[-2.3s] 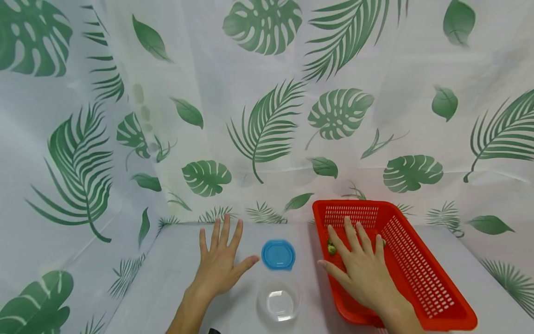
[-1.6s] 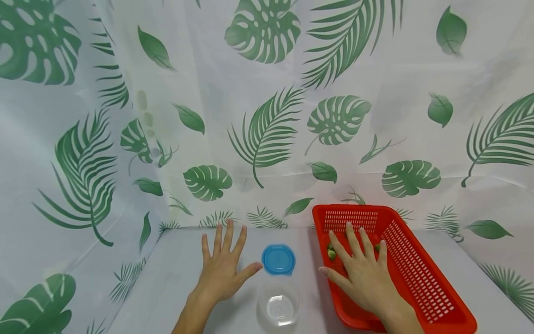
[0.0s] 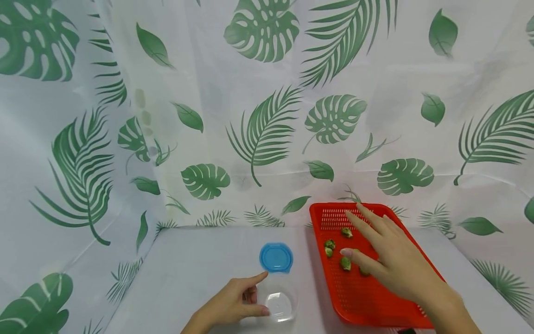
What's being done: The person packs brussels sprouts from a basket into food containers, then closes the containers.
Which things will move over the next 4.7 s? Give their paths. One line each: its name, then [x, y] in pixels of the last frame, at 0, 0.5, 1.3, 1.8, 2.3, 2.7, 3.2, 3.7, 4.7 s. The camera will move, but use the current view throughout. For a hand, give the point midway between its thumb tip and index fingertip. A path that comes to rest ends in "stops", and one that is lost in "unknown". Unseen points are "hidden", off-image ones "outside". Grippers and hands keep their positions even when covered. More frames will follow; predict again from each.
right hand: [352, 232] [351, 219] [351, 208] [345, 216] [341, 227] [343, 232] [343, 238] [341, 243] [341, 251]

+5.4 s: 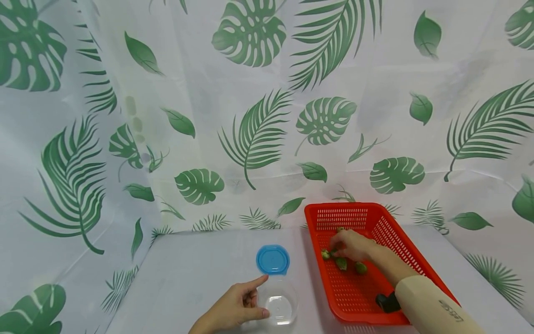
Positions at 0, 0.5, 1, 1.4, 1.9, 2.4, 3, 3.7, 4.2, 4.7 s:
dark green brussels sprout: [333, 253] [335, 254] [335, 255] [335, 254] [336, 252] [334, 240] [338, 226] [343, 227] [344, 236] [332, 242]
right hand: [340, 253] [341, 255] [340, 256] [341, 255] [342, 252] [339, 242] [342, 228] [347, 229] [349, 236] [339, 241]

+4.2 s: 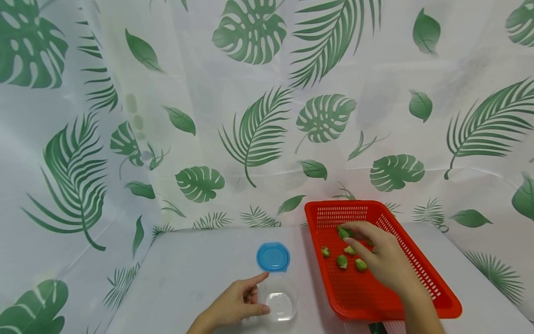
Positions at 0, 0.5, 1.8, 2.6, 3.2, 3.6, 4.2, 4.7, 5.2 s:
dark green brussels sprout: [344, 233] [332, 239] [315, 250] [290, 269] [281, 277] [275, 281] [274, 285] [272, 289] [271, 292]
right hand: [349, 233] [339, 238] [321, 252] [295, 271] [287, 280] [282, 284] [281, 288] [280, 290] [278, 294]

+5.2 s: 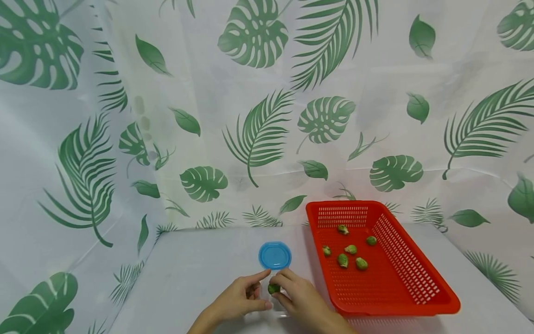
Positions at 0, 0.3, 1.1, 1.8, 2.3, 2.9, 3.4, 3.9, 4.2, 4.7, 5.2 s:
dark green brussels sprout: [274, 289] [273, 291] [273, 293] [273, 299] stops
right hand: [280, 290] [279, 293] [278, 296] [279, 297] [279, 297] [279, 294] [281, 285] [286, 276] [289, 273] [295, 268] [314, 251]

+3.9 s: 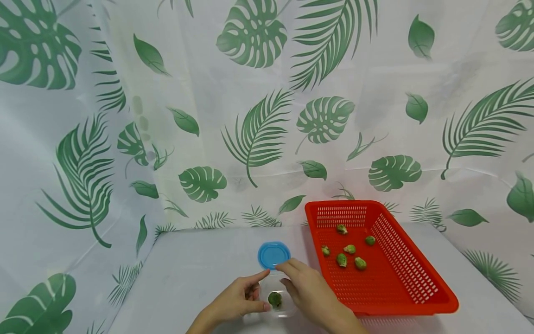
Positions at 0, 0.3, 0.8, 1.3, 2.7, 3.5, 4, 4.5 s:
right hand: [285, 276] [288, 273] [294, 268] [314, 251] [358, 228] [361, 210] [356, 210] [353, 215]

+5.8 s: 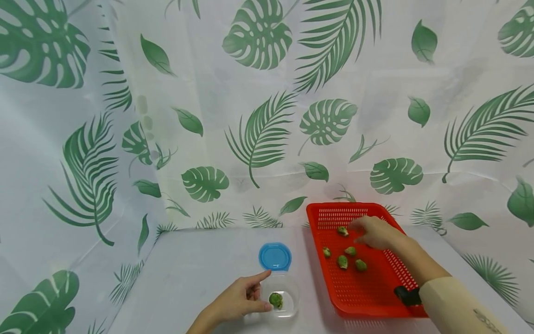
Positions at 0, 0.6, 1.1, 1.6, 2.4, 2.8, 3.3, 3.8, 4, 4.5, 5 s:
light green brussels sprout: [360, 265] [360, 265] [360, 265] [360, 265] [360, 265] [359, 266] [360, 265] [360, 265] [359, 263] [358, 257] [354, 249]
right hand: [359, 238] [362, 251] [364, 256] [364, 258] [365, 262] [363, 262] [363, 263] [362, 261] [362, 259] [363, 255] [359, 249]

